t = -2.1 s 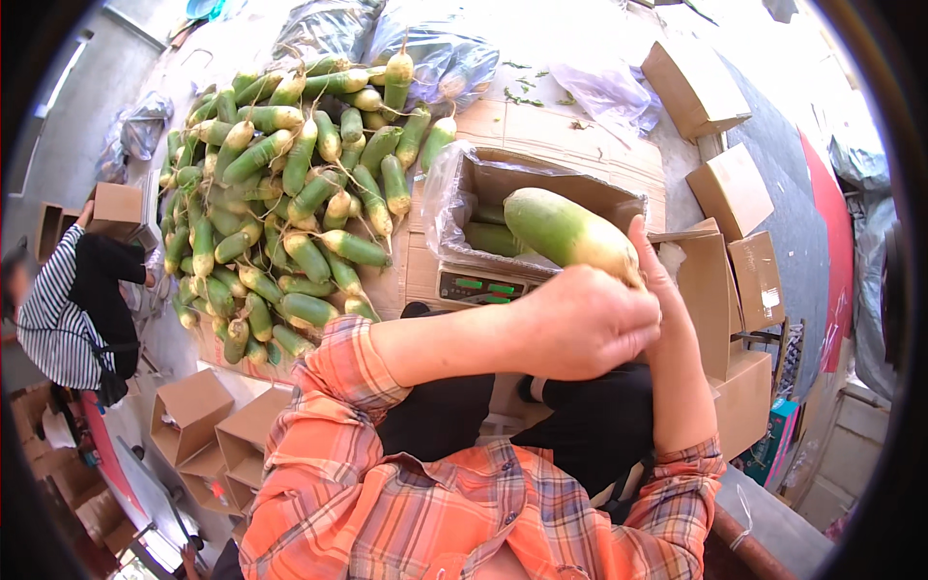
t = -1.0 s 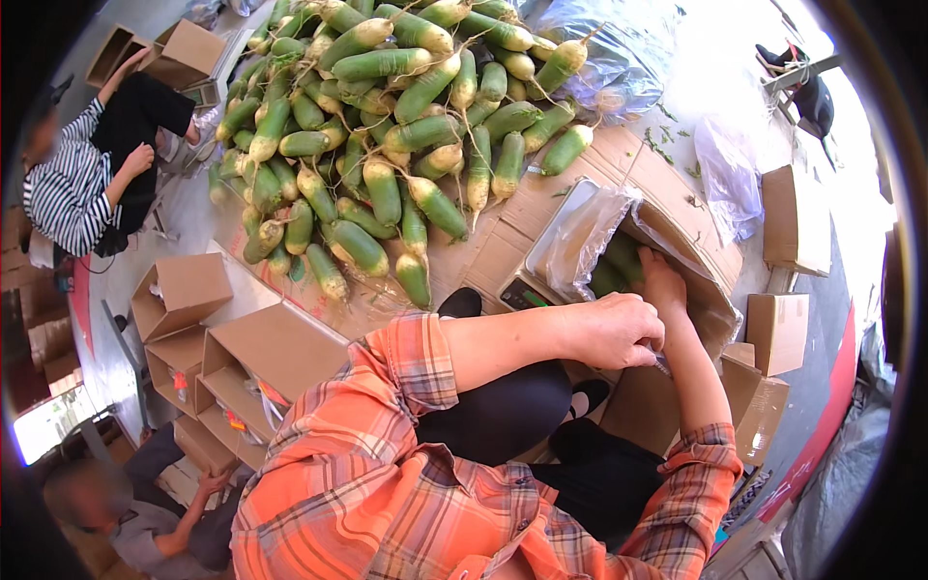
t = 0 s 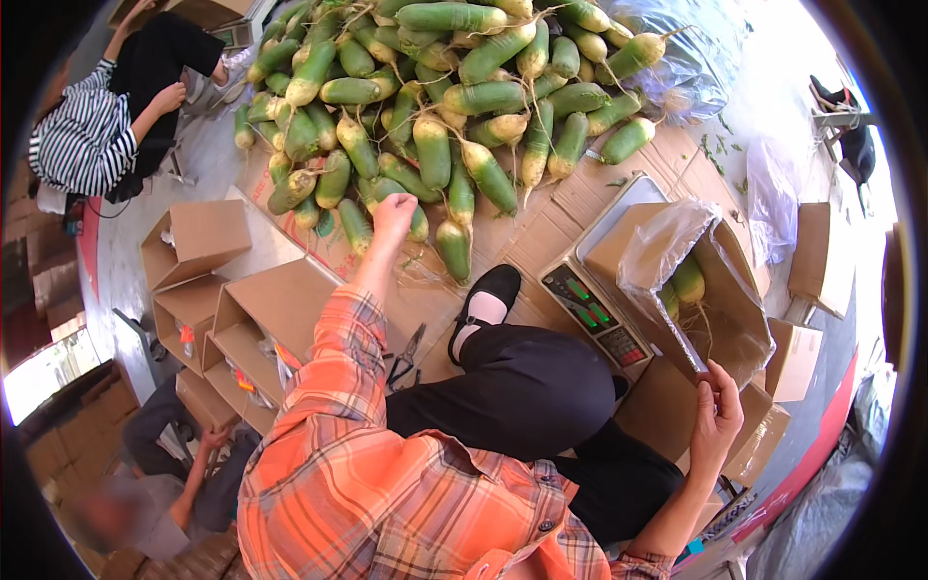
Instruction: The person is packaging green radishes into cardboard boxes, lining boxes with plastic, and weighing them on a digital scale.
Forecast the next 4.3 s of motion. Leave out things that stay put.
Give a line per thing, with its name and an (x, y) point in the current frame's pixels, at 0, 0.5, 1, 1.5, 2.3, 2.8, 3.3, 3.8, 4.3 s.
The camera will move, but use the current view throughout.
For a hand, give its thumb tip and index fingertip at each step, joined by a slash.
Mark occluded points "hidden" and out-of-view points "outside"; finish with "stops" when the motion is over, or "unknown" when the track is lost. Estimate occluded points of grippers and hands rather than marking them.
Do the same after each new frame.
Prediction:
green radish: (432, 149) (432, 149) (448, 179) (671, 250) (719, 326) (690, 341) (685, 343) (693, 344) (693, 344)
open cardboard box: (682, 290) (681, 290) (682, 287) (729, 320) (701, 315) (709, 315) (711, 310) (701, 310) (694, 310)
clear plastic liner bag: (692, 290) (691, 289) (692, 288) (728, 320) (701, 318) (710, 319) (716, 314) (705, 309) (699, 314)
left hand: (416, 198)/(415, 200) (446, 177)/(419, 182) (448, 188)/(455, 199) (600, 311)/(626, 239) (685, 297)/(718, 271) (686, 301)/(702, 283) (691, 306)/(705, 293) (643, 73)/(639, 62) (675, 36)/(656, 30)
right hand: (705, 384)/(711, 364) (705, 383)/(711, 363) (704, 381)/(710, 361) (743, 383)/(750, 361) (756, 344)/(752, 335) (696, 350)/(700, 352) (698, 367)/(700, 364) (709, 401)/(719, 382) (717, 387)/(722, 373)

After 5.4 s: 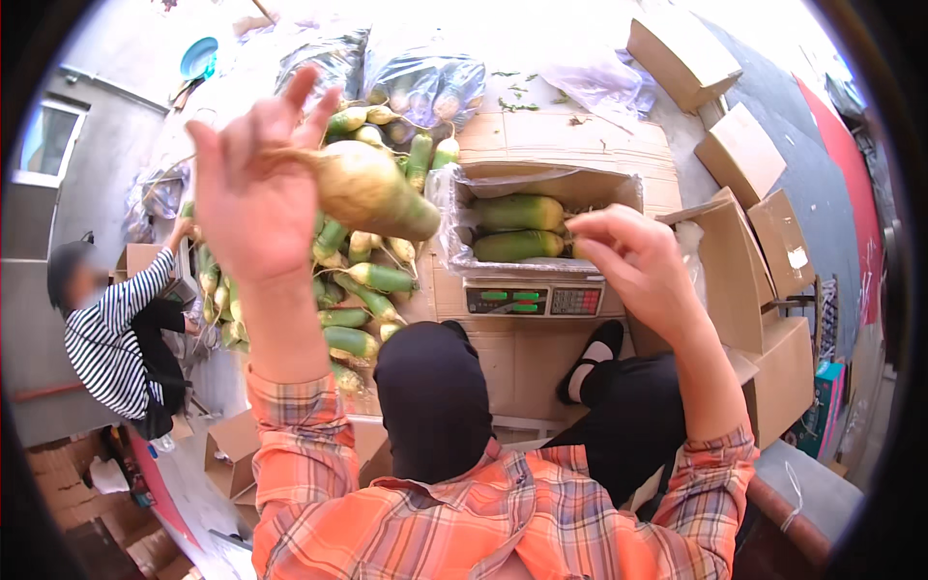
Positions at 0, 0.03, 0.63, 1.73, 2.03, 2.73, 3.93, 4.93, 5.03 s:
green radish: (371, 190) (393, 189) (542, 207) (532, 218) (532, 218) (532, 218) (532, 218) hidden hidden
left hand: (188, 125)/(237, 178) (210, 113)/(264, 169) (491, 125)/(511, 187) (534, 189)/(530, 177) (478, 168)/(474, 163) (425, 148)/(425, 152) (452, 177)/(467, 189) (581, 221)/(572, 219) (580, 234)/(565, 227)
right hand: (593, 249)/(588, 236) (589, 245)/(583, 230) (530, 240)/(544, 178) (642, 189)/(646, 181) (662, 201)/(665, 195) (659, 205)/(661, 197) (680, 186)/(667, 198) (595, 190)/(559, 172) (598, 184)/(558, 176)

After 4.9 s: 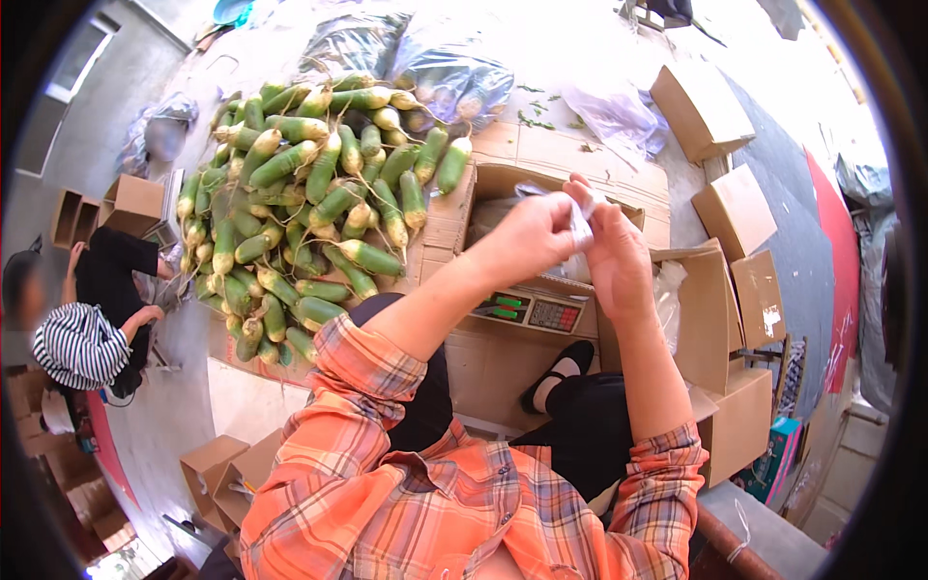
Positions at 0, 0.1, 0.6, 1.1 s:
left hand: (588, 235)/(579, 232) (584, 247)/(571, 238) (525, 193)/(521, 192) (507, 200)/(505, 201)
right hand: (608, 209)/(576, 188) (611, 205)/(574, 190) (586, 241)/(583, 241) (614, 253)/(611, 266)

